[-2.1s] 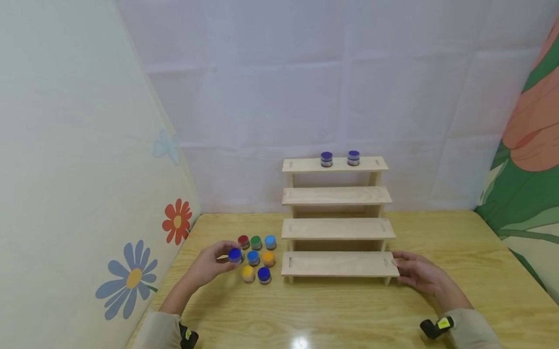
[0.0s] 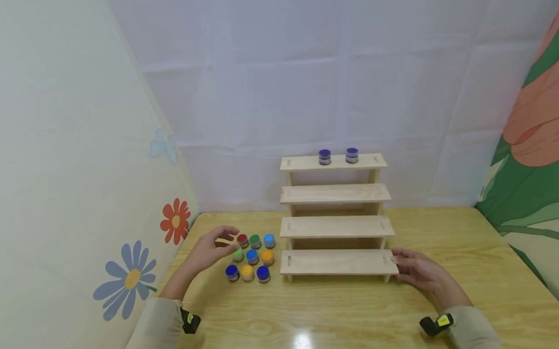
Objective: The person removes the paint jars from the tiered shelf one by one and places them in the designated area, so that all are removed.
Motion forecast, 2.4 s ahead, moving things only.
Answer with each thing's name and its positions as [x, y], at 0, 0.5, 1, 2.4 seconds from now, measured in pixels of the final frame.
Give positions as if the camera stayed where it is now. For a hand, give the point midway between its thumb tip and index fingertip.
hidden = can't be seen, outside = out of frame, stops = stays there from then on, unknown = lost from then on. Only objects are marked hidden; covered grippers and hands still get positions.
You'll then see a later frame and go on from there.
left hand: [223, 237] [246, 211] [267, 190] [305, 154]

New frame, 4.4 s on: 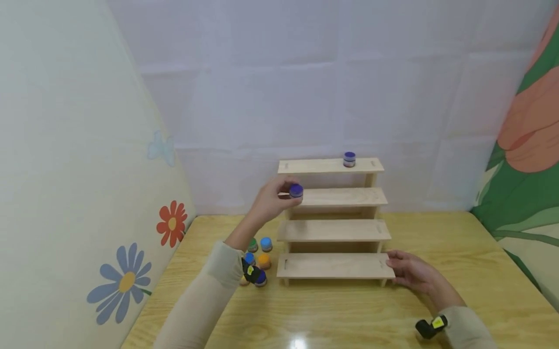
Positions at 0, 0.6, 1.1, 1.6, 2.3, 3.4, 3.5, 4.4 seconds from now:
purple paint jar: hidden [279, 212] [268, 230] [263, 251] [251, 275] [253, 297] [253, 298] [255, 302]

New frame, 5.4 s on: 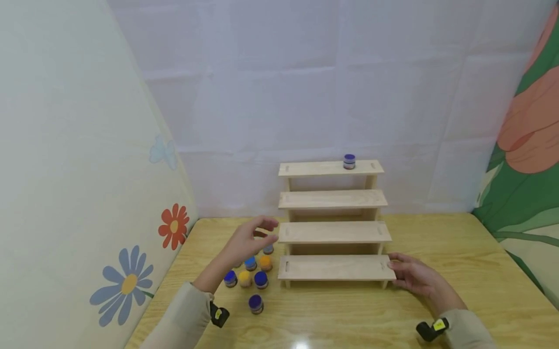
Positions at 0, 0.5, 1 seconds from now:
left hand: [261, 228] [281, 204] [299, 186]

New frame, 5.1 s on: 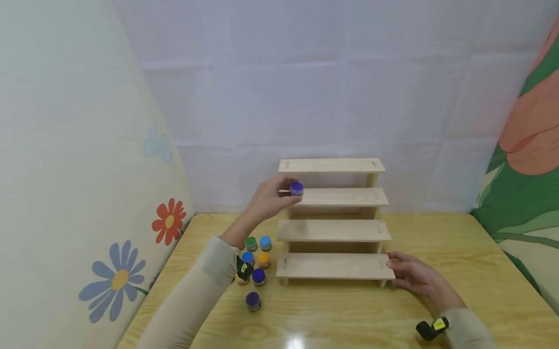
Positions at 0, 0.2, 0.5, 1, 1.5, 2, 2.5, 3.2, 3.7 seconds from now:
purple paint jar: hidden [289, 195] [281, 202] [264, 215] [254, 229] [241, 246] [234, 263] [233, 287] [237, 292]

